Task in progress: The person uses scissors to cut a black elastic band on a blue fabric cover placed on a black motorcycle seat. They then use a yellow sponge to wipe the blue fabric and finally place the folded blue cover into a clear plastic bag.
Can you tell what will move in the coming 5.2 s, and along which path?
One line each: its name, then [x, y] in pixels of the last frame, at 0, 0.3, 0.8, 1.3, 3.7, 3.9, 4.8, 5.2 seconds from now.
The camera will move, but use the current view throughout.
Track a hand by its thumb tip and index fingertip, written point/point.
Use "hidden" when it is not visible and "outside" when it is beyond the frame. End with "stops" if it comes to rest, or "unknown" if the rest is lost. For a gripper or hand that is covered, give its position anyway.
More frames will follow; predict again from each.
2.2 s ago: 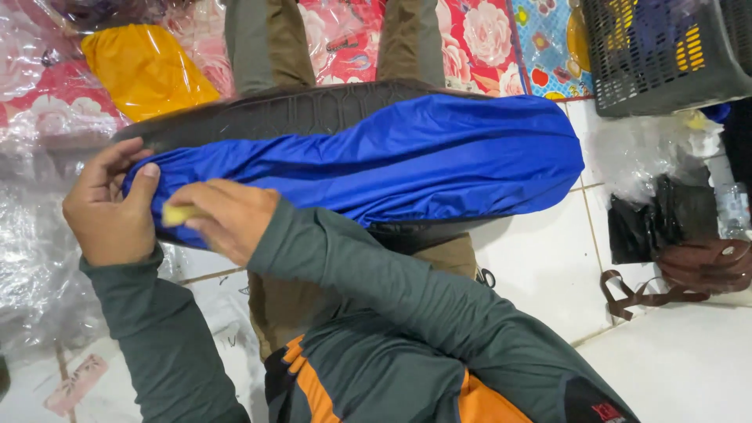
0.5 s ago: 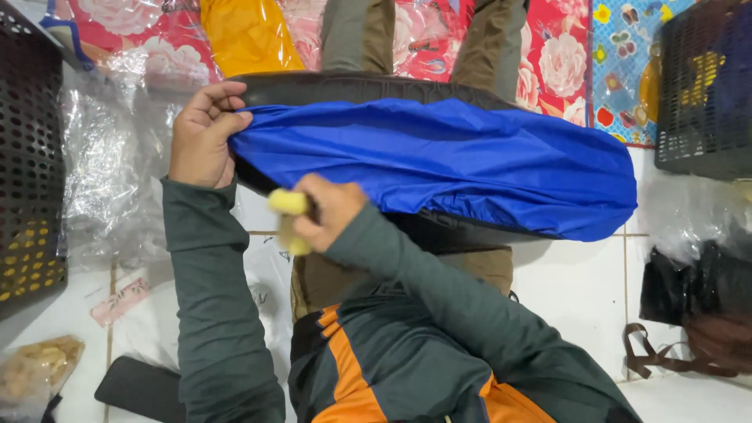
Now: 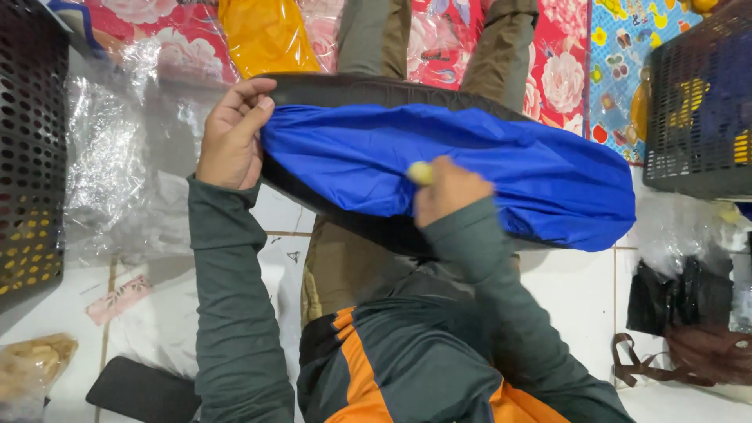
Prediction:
blue fabric seat cover: [447, 159] [449, 169] [467, 170] [449, 165] [473, 181] [472, 191] [487, 177] [496, 181]
yellow sponge: [421, 174] [304, 195] [280, 128] [516, 143] [417, 125] [312, 127] [427, 190] [483, 221]
left hand: [269, 108]/[271, 85] [264, 98]/[269, 86] [254, 97]/[265, 88] [236, 96]/[254, 84] [237, 127]/[250, 112] [244, 130]/[271, 115] [235, 125]/[271, 106] [297, 140]/[285, 100]
right hand: [421, 188]/[430, 178] [321, 204]/[319, 184] [297, 145]/[292, 132] [515, 151]/[525, 140] [436, 135]/[439, 135] [342, 121]/[349, 133] [297, 213]/[297, 213] [481, 225]/[483, 214]

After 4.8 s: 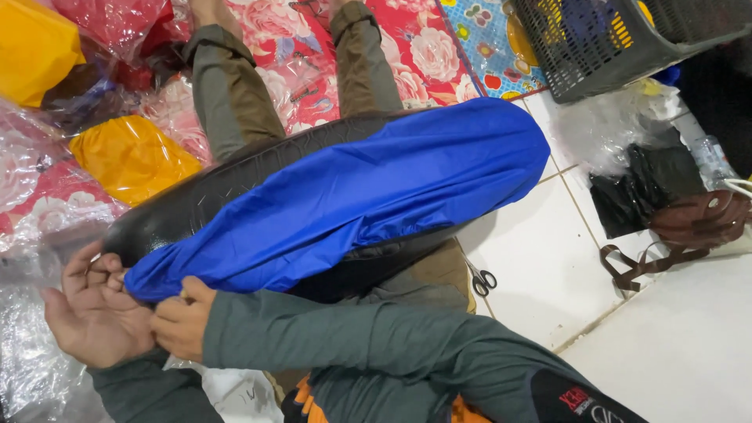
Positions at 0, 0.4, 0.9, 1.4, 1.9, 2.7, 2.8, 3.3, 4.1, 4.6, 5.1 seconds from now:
blue fabric seat cover: [347, 197] [356, 198] [354, 212] [409, 201] [473, 167] [341, 233] [337, 228] [332, 232] [331, 236] [339, 226] [306, 241]
yellow sponge: [289, 243] [347, 245] [540, 212] [480, 245] stops
left hand: [53, 290]/[93, 250] [137, 265]/[104, 238] [129, 266]/[101, 239] [278, 242]/[266, 214] [382, 207]/[378, 170] [170, 226]/[158, 214] [176, 236]/[149, 220] [172, 278]/[156, 245] [137, 255]/[130, 256] [157, 278]/[123, 256] outside/[10, 276]
right hand: [166, 333]/[167, 332] [351, 247]/[346, 238] [543, 215]/[548, 205] [551, 198]/[525, 199] [592, 131]/[585, 128] [549, 119]/[556, 106] [514, 148]/[514, 140] [485, 181]/[487, 173] [507, 165]/[501, 152] [538, 155]/[537, 128] [550, 158]/[555, 136]

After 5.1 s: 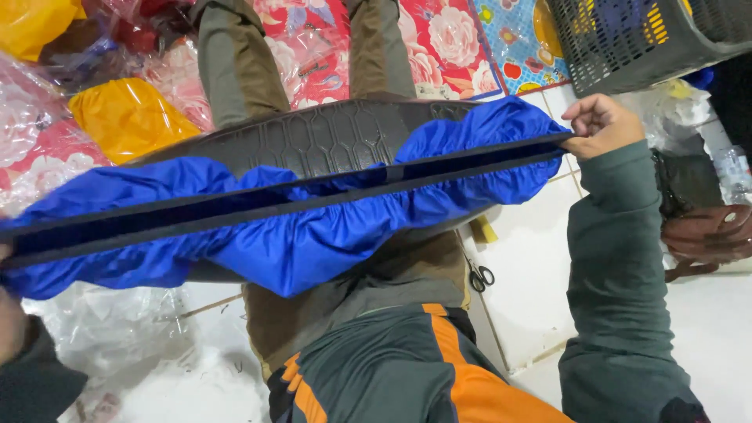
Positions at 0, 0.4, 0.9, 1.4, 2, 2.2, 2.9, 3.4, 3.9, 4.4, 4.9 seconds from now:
blue fabric seat cover: [300, 211] [293, 157] [307, 170] [309, 97] [316, 141] [312, 148] [308, 155] [304, 157] [306, 158] stops
left hand: outside/[5, 227] [46, 220]/[61, 205] [18, 186]/[29, 161] outside [106, 237]/[108, 208] [99, 254]/[106, 228] [124, 278]/[138, 251] [105, 266]/[117, 243] [117, 277]/[133, 258] [178, 270]/[153, 234] [460, 224]/[469, 171]
right hand: [561, 142]/[568, 118] [590, 39]/[603, 29] [554, 124]/[569, 105] [584, 54]/[615, 51] [515, 149]/[533, 135] [520, 159]/[533, 140] [508, 178]/[508, 170] [505, 183]/[506, 173] [505, 192]/[508, 191] [502, 196]/[502, 196] [497, 192]/[500, 198]

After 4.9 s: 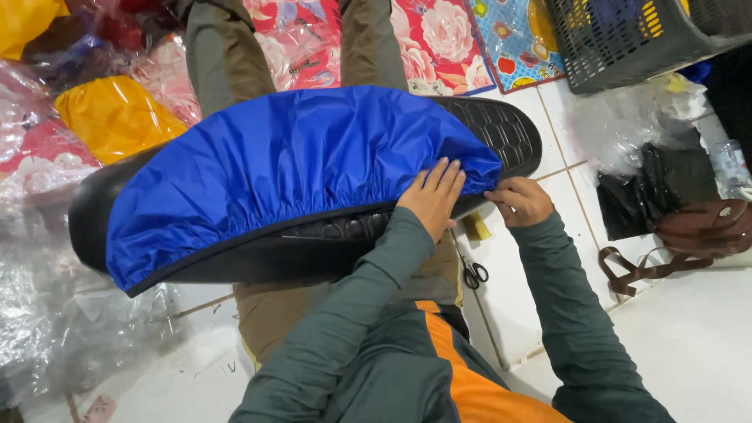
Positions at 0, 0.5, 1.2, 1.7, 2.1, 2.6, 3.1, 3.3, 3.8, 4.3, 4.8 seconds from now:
blue fabric seat cover: [300, 162] [296, 158] [301, 157] [337, 152] [321, 146] [240, 163] [246, 172] [244, 169] [245, 173] [245, 169] [264, 172]
left hand: [453, 223]/[462, 171] [462, 204]/[469, 159] [411, 199]/[376, 155] [386, 223]/[355, 175] [356, 212]/[320, 169] [226, 254]/[160, 238] [186, 280]/[172, 270] [190, 287]/[168, 265] [180, 291]/[168, 270] [177, 286]/[166, 268] [169, 285]/[156, 270]
right hand: [490, 191]/[494, 197] [493, 186]/[489, 187] [493, 177]/[496, 176] [536, 148]/[554, 144] [477, 122]/[510, 112] [283, 177]/[311, 163] [120, 274]/[137, 282] [140, 276]/[149, 279] [138, 302]/[161, 303] [166, 295]/[178, 291] [342, 223]/[343, 201]

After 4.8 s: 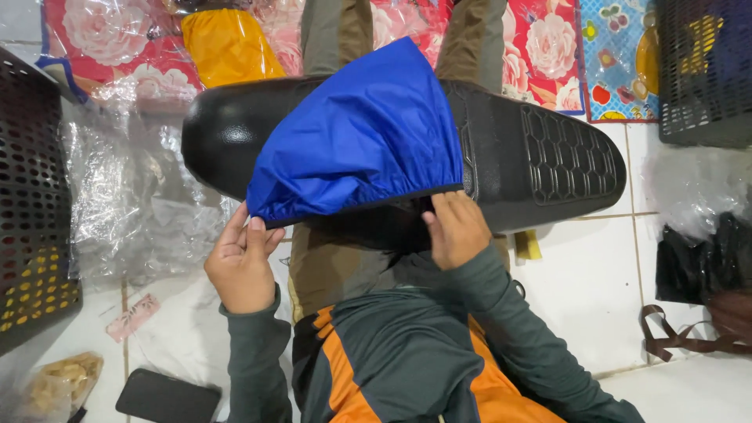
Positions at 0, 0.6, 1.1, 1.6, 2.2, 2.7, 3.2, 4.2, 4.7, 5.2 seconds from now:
blue fabric seat cover: [367, 141] [363, 141] [370, 126] [371, 124] [380, 117] [385, 119] [371, 116] [352, 114] [347, 117] [344, 127]
left hand: [252, 223]/[243, 206] [260, 214]/[253, 199] [265, 217]/[256, 199] [277, 201]/[269, 183] [350, 186]/[361, 157] [377, 200]/[366, 163] [375, 208]/[367, 170] [353, 207]/[352, 189] [343, 210]/[348, 193] [343, 211]/[352, 191]
right hand: [425, 211]/[432, 188] [448, 186]/[448, 150] [295, 152]/[309, 100] [332, 124]/[288, 99] [436, 142]/[461, 97] [430, 170]/[464, 139] [398, 175]/[380, 173] [371, 200]/[351, 189] [307, 139]/[312, 82] [303, 127]/[310, 80]

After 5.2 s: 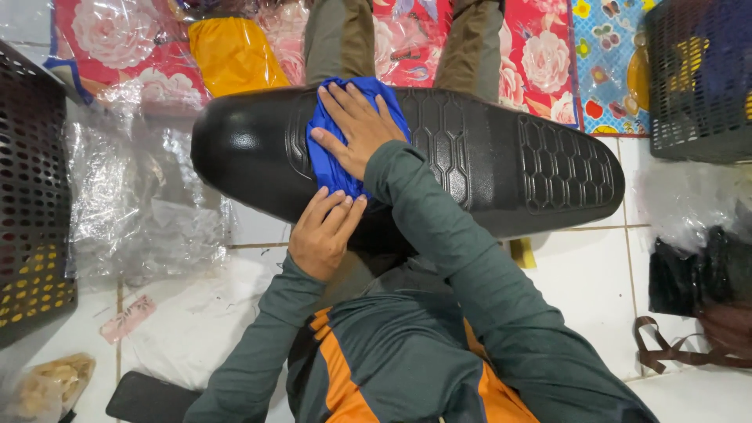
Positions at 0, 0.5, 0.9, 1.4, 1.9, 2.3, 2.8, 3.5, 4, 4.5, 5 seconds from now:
blue fabric seat cover: [356, 135] [365, 146] [363, 139] [428, 171] [419, 224] [420, 241] [456, 200] [457, 200] [460, 200] [459, 195] [496, 194]
clear plastic bag: hidden hidden hidden hidden hidden hidden hidden [175, 291] [116, 268] [55, 166] [362, 141]
left hand: [351, 215]/[361, 196] [355, 219]/[369, 197] [365, 203]/[371, 189] [347, 148]/[356, 142] [376, 204]/[378, 184] [394, 229]/[374, 202] [209, 258]/[202, 254] [173, 247]/[176, 248] [40, 243]/[35, 235] [234, 61]/[209, 4] [387, 223]/[394, 217]
right hand: [316, 134]/[325, 90] [372, 92]/[361, 72] [462, 175]/[408, 128] [635, 64]/[498, 47] [411, 208]/[393, 179] [402, 230]/[400, 204] [474, 144]/[459, 133] [476, 139]/[466, 139] [478, 140]/[467, 141] [484, 132]/[470, 136] [553, 143]/[534, 131]

